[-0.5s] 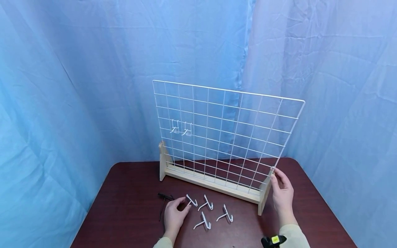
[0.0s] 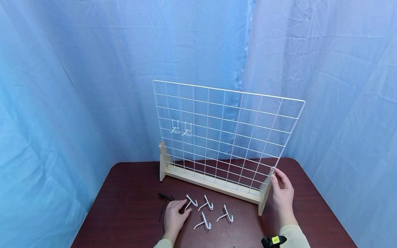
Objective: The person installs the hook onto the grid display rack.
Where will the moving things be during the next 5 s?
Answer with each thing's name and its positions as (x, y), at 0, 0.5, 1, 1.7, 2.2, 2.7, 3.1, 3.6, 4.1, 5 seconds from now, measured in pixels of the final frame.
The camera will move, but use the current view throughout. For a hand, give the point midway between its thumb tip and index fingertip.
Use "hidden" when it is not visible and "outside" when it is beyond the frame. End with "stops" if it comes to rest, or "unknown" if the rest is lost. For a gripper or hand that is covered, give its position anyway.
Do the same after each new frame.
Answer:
left hand: (192, 203) (191, 203) (192, 203) (190, 204) (190, 201) (192, 199) (192, 198) (192, 198) (191, 198) (191, 192)

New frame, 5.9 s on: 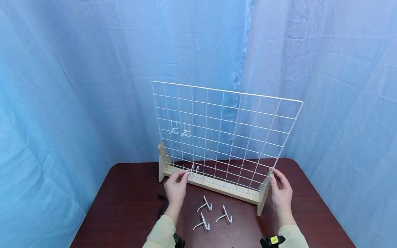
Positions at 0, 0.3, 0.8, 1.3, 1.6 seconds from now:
white metal hook: (194, 172) (193, 164) (195, 152) (197, 141) (197, 136)
left hand: (191, 171) (192, 163) (193, 152) (197, 142) (196, 138)

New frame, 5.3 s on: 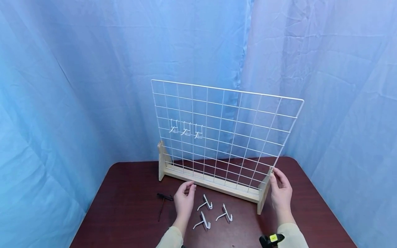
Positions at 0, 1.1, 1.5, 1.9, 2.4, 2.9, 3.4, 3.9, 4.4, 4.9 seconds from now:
left hand: (197, 183) (199, 211) (201, 216) (203, 219) (203, 221) (200, 219) (201, 213) (204, 208) (208, 206) (210, 206)

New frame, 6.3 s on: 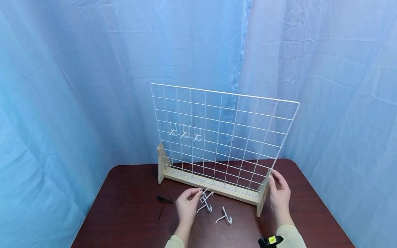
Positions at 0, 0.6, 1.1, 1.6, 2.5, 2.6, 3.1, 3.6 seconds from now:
white metal hook: (206, 195) (208, 177) (208, 163) (209, 152) (210, 139) (210, 138) (209, 134) (212, 138)
left hand: (205, 189) (205, 173) (206, 160) (206, 150) (209, 138) (209, 136) (209, 133) (212, 139)

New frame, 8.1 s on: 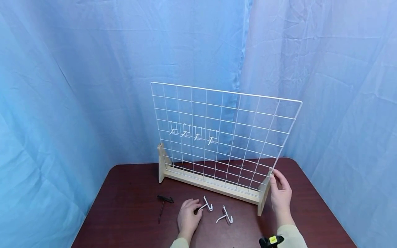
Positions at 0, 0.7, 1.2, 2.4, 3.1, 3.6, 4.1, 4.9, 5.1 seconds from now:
white metal hook: (207, 205) (206, 204) (206, 205) (206, 203) (211, 193) (214, 186) (218, 177) (223, 159) (224, 156)
left hand: (205, 205) (203, 203) (206, 200) (208, 197) (212, 188) (215, 183) (219, 176) (223, 159) (224, 155)

